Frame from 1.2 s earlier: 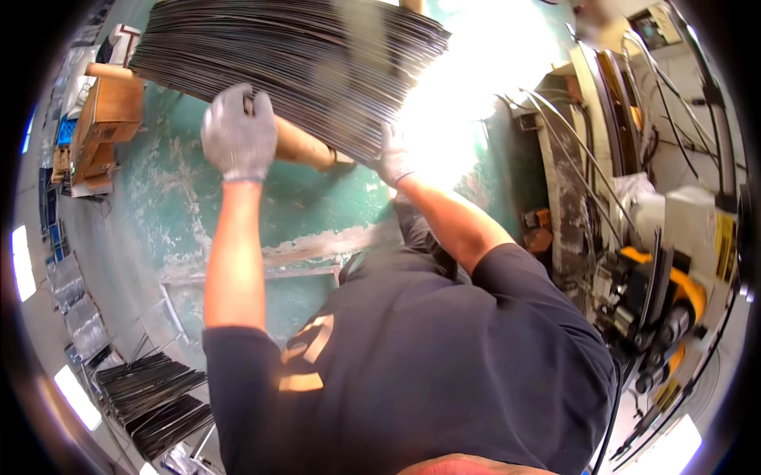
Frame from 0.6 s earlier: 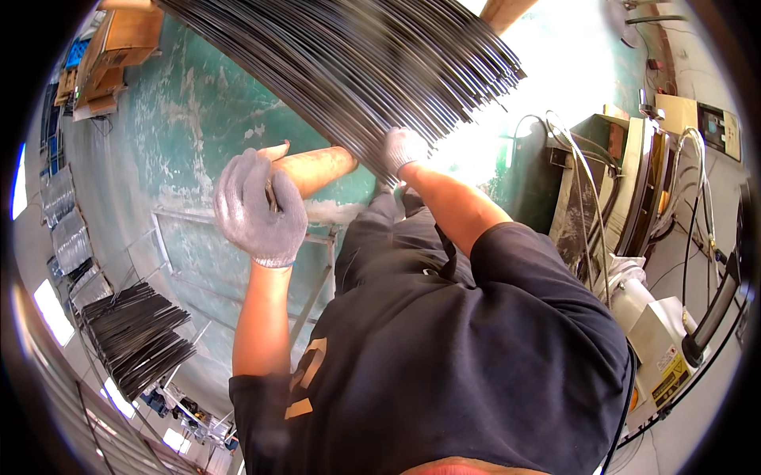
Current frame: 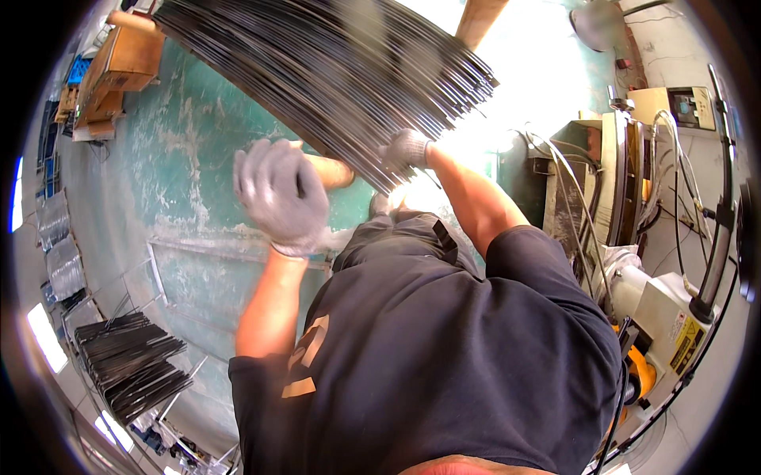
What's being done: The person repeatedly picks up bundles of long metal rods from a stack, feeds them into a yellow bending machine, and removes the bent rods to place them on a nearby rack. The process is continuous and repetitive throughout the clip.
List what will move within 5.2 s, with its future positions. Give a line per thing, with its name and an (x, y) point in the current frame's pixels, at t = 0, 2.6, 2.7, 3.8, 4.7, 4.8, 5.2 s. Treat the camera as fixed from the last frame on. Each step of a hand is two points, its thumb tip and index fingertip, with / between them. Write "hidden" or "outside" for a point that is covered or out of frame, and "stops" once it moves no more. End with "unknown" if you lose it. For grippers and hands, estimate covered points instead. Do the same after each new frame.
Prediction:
bundle of long dark metal rods: (276, 104) (626, 429) (626, 429) (588, 384) (623, 385) (618, 382) (617, 370)
left hand: (299, 161)/(301, 149) (650, 264)/(650, 266) (648, 268)/(648, 270) (662, 239)/(661, 245) (667, 203)/(666, 211) (667, 172)/(667, 179) (660, 87)/(660, 101)
right hand: (377, 155)/(393, 157) (589, 409)/(590, 401) (589, 406)/(589, 399) (567, 402)/(567, 394) (532, 365)/(530, 360) (528, 362)/(525, 357) (497, 336)/(494, 332)

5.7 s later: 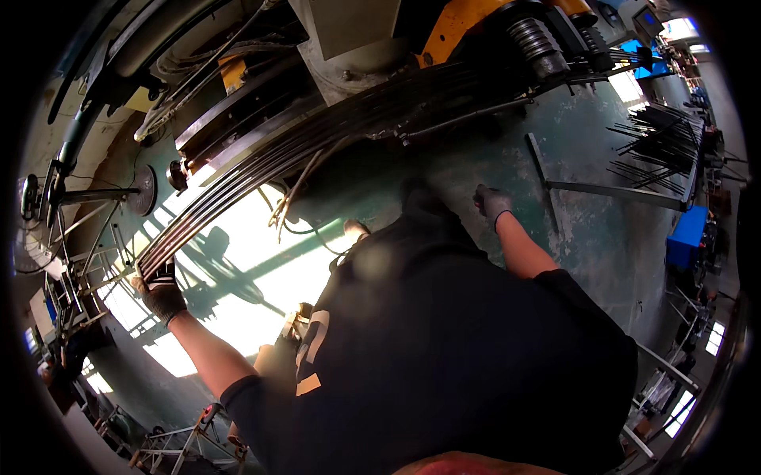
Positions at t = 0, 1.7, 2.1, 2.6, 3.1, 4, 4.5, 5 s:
bundle of long dark metal rods: (511, 78) (539, 58) (544, 59) (567, 73) (555, 66) (557, 67) (562, 67) (563, 73)
left hand: (133, 280)/(140, 256) (281, 146)/(284, 123) (229, 117)/(208, 106) unknown
right hand: (481, 188)/(479, 197) (563, 60)/(550, 54) (546, 52)/(536, 48) (531, 55)/(534, 48) (529, 47)/(525, 47) (534, 48)/(535, 40) (543, 39)/(538, 40) (519, 62)/(520, 47)

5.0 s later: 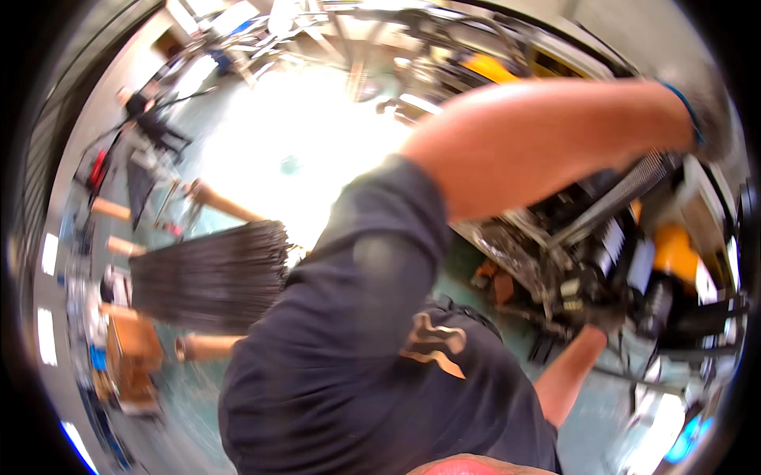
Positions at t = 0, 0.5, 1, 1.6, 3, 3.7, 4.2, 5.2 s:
bundle of long dark metal rods: (612, 303) (614, 292) (613, 291) (605, 343) hidden hidden hidden hidden
left hand: (709, 117)/(703, 102) (701, 103)/(697, 98) (651, 46)/(653, 49) (626, 53)/(638, 57) (452, 411)/(454, 401) (182, 323)/(179, 318) (183, 327)/(183, 325) (178, 327)/(177, 325)
right hand: (602, 291)/(615, 284) (606, 279)/(608, 271) (609, 277)/(606, 275) (606, 326)/(613, 323) outside (352, 341)/(358, 322) (274, 331)/(271, 318) (258, 318)/(265, 312)

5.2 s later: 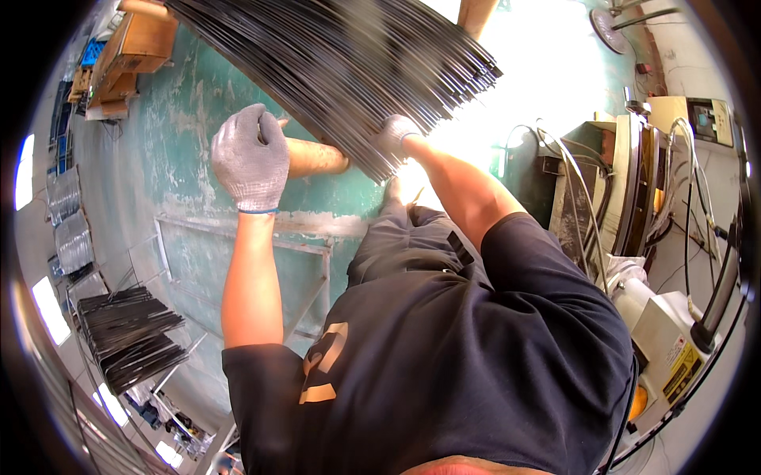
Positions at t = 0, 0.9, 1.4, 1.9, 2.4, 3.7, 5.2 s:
bundle of long dark metal rods: (285, 95) (259, 92) (320, 124) (382, 184) (487, 298) (585, 397) (574, 384)
left hand: (263, 118)/(264, 112) (344, 191)/(347, 185) (351, 120)/(360, 127) (381, 154)/(386, 161) (527, 295)/(534, 291) (662, 253)/(660, 260) (662, 269)/(660, 275)
right hand: (373, 140)/(384, 135) (353, 138)/(365, 150) (458, 258)/(470, 258) (512, 359)/(516, 362) (492, 384)/(498, 375) (575, 421)/(576, 417) (516, 397)/(516, 386)

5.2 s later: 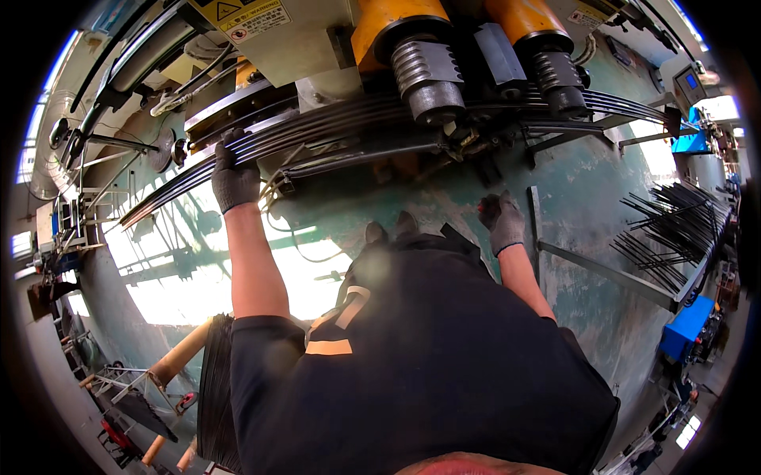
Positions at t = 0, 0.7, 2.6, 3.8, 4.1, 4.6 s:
bundle of long dark metal rods: (458, 109) (443, 100) (496, 139) (468, 86) (463, 82) (461, 90)
left hand: (215, 148)/(225, 136) (169, 194)/(179, 173) (269, 226)/(263, 219) (190, 174)/(200, 162) (147, 144)/(159, 130) unknown
right hand: (508, 192)/(491, 196) (488, 184)/(479, 193) (450, 211)/(455, 213) (507, 115)/(507, 109) (513, 87)/(501, 82) (513, 70)/(508, 65)

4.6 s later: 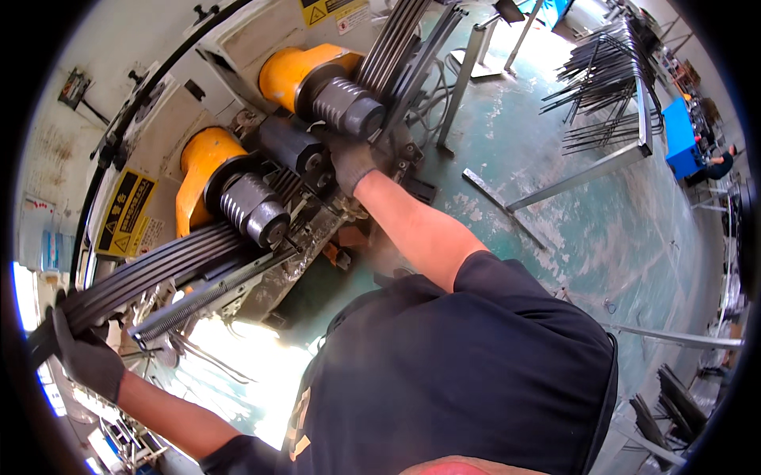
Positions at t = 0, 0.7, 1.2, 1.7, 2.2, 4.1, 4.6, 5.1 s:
bundle of long dark metal rods: (309, 173) (309, 171) (310, 168) (306, 179) (306, 176) (384, 218) (638, 182) (636, 127)
left hand: (55, 313)/(56, 293) (78, 143)/(83, 113) (75, 118)/(86, 96) (67, 111)/(61, 105) (58, 140)/(61, 130) (149, 405)/(107, 356) (490, 283)/(491, 274) (523, 215)/(516, 206)
right hand: (318, 130)/(318, 126) (316, 129)/(317, 133) (315, 133)/(316, 127) (309, 133)/(310, 128) (314, 135)/(317, 125) (391, 178)/(385, 176) (650, 161)/(652, 160) (650, 117)/(648, 115)

